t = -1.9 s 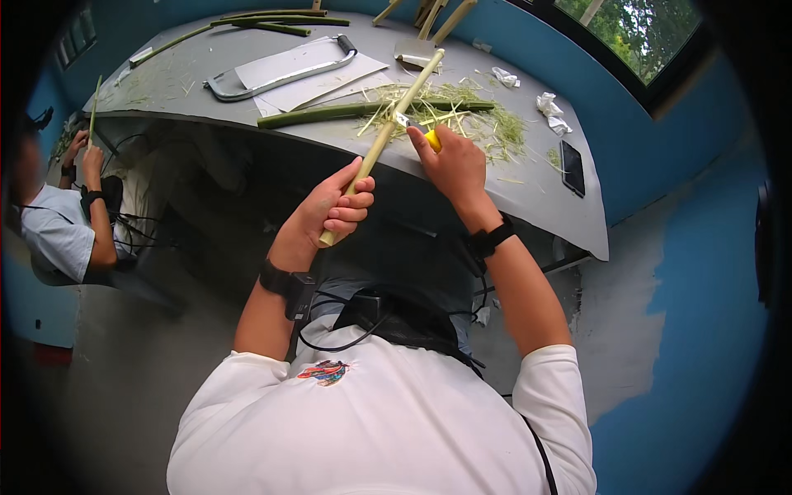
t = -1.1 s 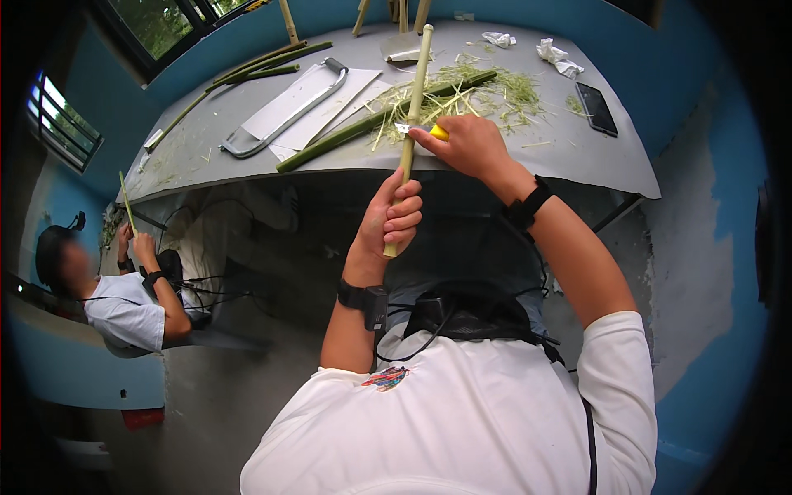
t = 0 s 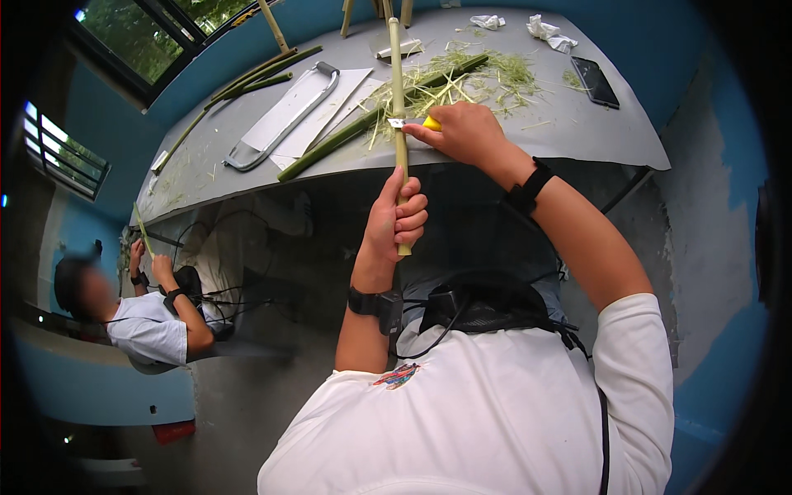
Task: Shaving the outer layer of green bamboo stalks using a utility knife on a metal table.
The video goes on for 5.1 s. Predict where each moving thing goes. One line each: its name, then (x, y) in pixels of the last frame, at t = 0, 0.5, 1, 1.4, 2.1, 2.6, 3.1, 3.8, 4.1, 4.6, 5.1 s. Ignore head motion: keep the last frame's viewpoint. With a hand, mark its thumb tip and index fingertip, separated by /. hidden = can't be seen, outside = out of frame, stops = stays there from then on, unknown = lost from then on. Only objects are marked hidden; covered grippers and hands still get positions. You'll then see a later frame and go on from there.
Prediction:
yellow and black utility knife: (432, 124) (440, 122) (446, 106) (436, 124) (431, 125) (431, 126) (428, 128) (437, 113) (429, 128) stops
left hand: (397, 168)/(402, 195) (398, 168)/(398, 192) (392, 196)/(398, 226) (392, 168)/(406, 189) (393, 173)/(402, 199) (381, 180)/(391, 202) (384, 175)/(396, 200) (380, 186)/(385, 210) (381, 170)/(385, 196) (381, 180)/(384, 207) (384, 171)/(386, 198)
right hand: (405, 131)/(443, 130) (412, 131)/(449, 129) (421, 109)/(455, 115) (411, 130)/(446, 131) (403, 133)/(441, 132) (404, 134)/(442, 135) (401, 136)/(440, 135) (410, 124)/(450, 128) (401, 136)/(442, 135) (401, 137)/(443, 135) (406, 133)/(446, 134)

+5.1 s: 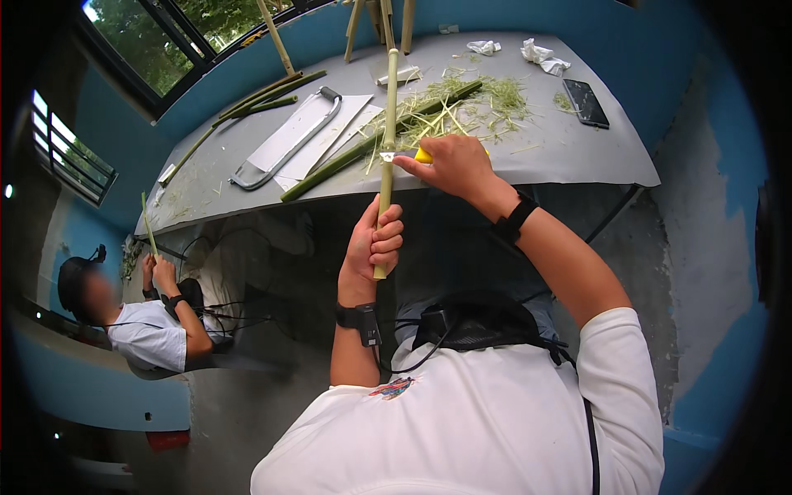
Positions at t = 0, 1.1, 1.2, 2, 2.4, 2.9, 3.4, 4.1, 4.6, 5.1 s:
pale shaved bamboo stalk: (389, 151) (386, 150) (387, 150) (385, 150) (383, 152) (385, 158) (384, 161) (369, 165) (356, 181) (351, 180)
yellow and black utility knife: (423, 155) (421, 156) (420, 156) (421, 155) (419, 157) (418, 157) (419, 154) (402, 130) (391, 163) (382, 146)
left hand: (379, 197)/(379, 222) (377, 199)/(372, 224) (377, 199)/(372, 225) (368, 200)/(374, 220) (371, 200)/(376, 221) (376, 199)/(383, 222) (376, 200)/(384, 224) (363, 201)/(371, 226) (356, 212)/(368, 234) (355, 210)/(367, 232)
right hand: (398, 163)/(436, 163) (397, 164)/(434, 163) (397, 164)/(433, 163) (395, 162)/(434, 163) (393, 164)/(432, 163) (392, 165)/(431, 165) (394, 163)/(433, 160) (386, 139)/(417, 127) (369, 176)/(410, 166) (371, 156)/(396, 139)

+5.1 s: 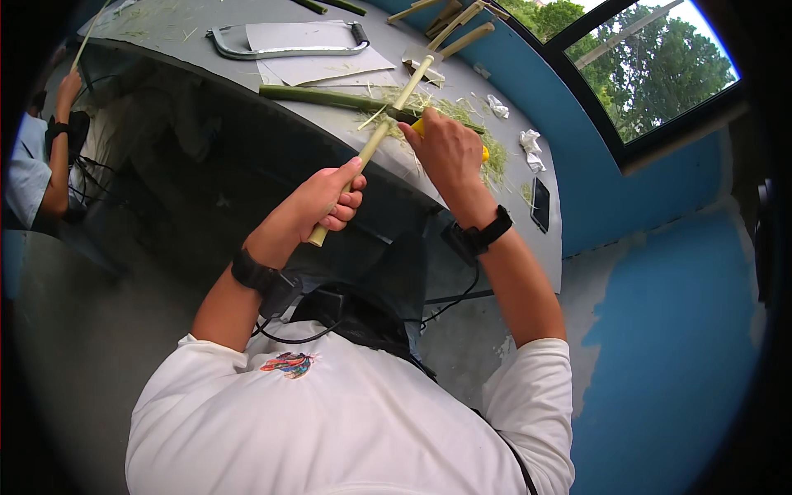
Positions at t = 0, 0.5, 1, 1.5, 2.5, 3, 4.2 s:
pale shaved bamboo stalk: (381, 132) (380, 146) (395, 156) (382, 149) (384, 147) (389, 144) (397, 144)
yellow and black utility knife: (420, 125) (421, 149) (482, 121) (428, 149) (419, 152) (446, 141) (451, 144)
left hand: (361, 161)/(355, 189) (361, 169)/(355, 198) (371, 188)/(363, 216) (366, 171)/(360, 200) (362, 166)/(356, 188) (360, 172)/(354, 193) (379, 183)/(369, 205)
right hand: (405, 125)/(434, 130) (397, 143)/(429, 164) (463, 115)/(489, 133) (406, 152)/(438, 162) (397, 153)/(431, 163) (429, 139)/(455, 153) (430, 139)/(458, 159)

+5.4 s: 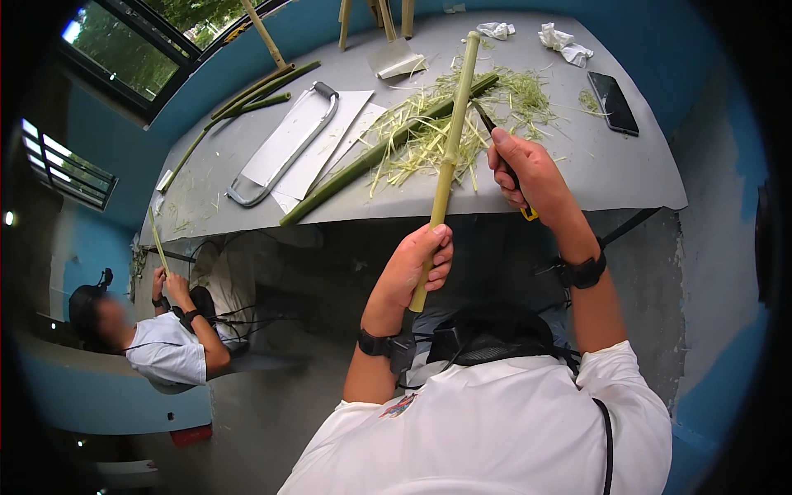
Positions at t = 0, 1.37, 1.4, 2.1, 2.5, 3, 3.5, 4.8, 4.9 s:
pale shaved bamboo stalk: (449, 166) (412, 201) (409, 206) (402, 203) (390, 205) (377, 214) (380, 214) (440, 206) (423, 212)
yellow and black utility knife: (505, 156) (447, 89) (444, 89) (450, 115) (428, 182) (418, 195) (415, 104) (566, 142) (565, 141)
left hand: (442, 227)/(444, 245) (410, 241)/(416, 271) (408, 241)/(415, 270) (400, 242)/(399, 274) (384, 236)/(402, 259) (380, 239)/(395, 261) (376, 242)/(383, 266) (418, 260)/(403, 267) (403, 264)/(389, 272)
right hand: (498, 131)/(498, 170) (424, 104)/(468, 90) (418, 107)/(464, 94) (421, 132)/(466, 119) (406, 198)/(451, 184) (400, 214)/(440, 193) (394, 130)/(429, 108) (579, 112)/(548, 133) (580, 111)/(546, 136)

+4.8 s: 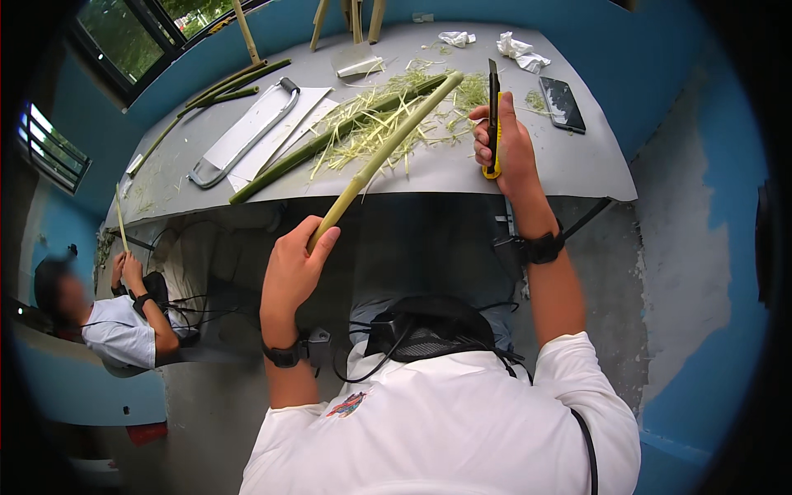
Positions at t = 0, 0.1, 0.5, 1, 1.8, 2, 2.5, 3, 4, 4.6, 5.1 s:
pale shaved bamboo stalk: (363, 179) (347, 185) (325, 188) (307, 202) (317, 216) (329, 209) (335, 202) (342, 215) (352, 216) (342, 221) (343, 222)
yellow and black utility knife: (493, 124) (490, 123) (427, 110) (354, 161) (362, 171) (389, 157) (437, 116) (408, 165) (425, 150) (433, 158) (456, 125)
left hand: (337, 228)/(325, 237) (324, 232)/(313, 242) (308, 237)/(307, 238) (301, 237)/(319, 248) (307, 237)/(335, 240) (319, 226)/(348, 231) (326, 221)/(353, 224) (337, 239)/(351, 254) (347, 245)/(345, 263) (341, 242)/(341, 267) (340, 243)/(340, 269)
right hand: (505, 95)/(476, 117) (505, 94)/(473, 119) (414, 115)/(438, 127) (331, 167)/(372, 164) (337, 178)/(383, 175) (364, 164)/(411, 167) (413, 121)/(459, 129) (385, 171)/(424, 175) (396, 149)/(447, 157) (406, 158)/(450, 167) (432, 128)/(475, 135)

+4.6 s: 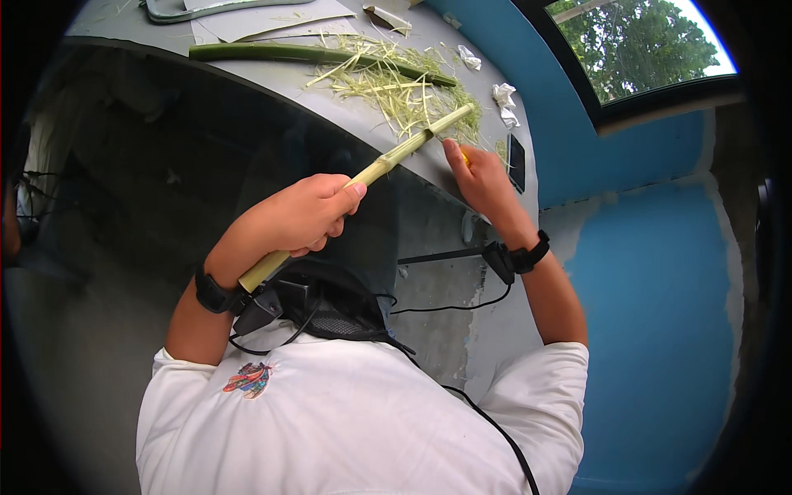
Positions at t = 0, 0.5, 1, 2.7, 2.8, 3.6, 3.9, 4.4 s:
pale shaved bamboo stalk: (381, 166) (381, 168) (382, 164) (383, 161) (384, 160) (391, 154) stops
yellow and black utility knife: (463, 156) (485, 142) (462, 154) (486, 123) (486, 122) (489, 119) (491, 109) (462, 146)
left hand: (365, 188)/(344, 216) (360, 188)/(342, 217) (360, 187)/(343, 216) (361, 184)/(346, 212) (361, 184)/(347, 212) (366, 168)/(354, 198) stops
right hand: (448, 142)/(463, 169) (470, 131)/(487, 157) (443, 145)/(461, 171) (473, 119)/(490, 143) (472, 118)/(490, 140) (471, 117)/(493, 135) (476, 107)/(499, 121) (440, 136)/(462, 169)

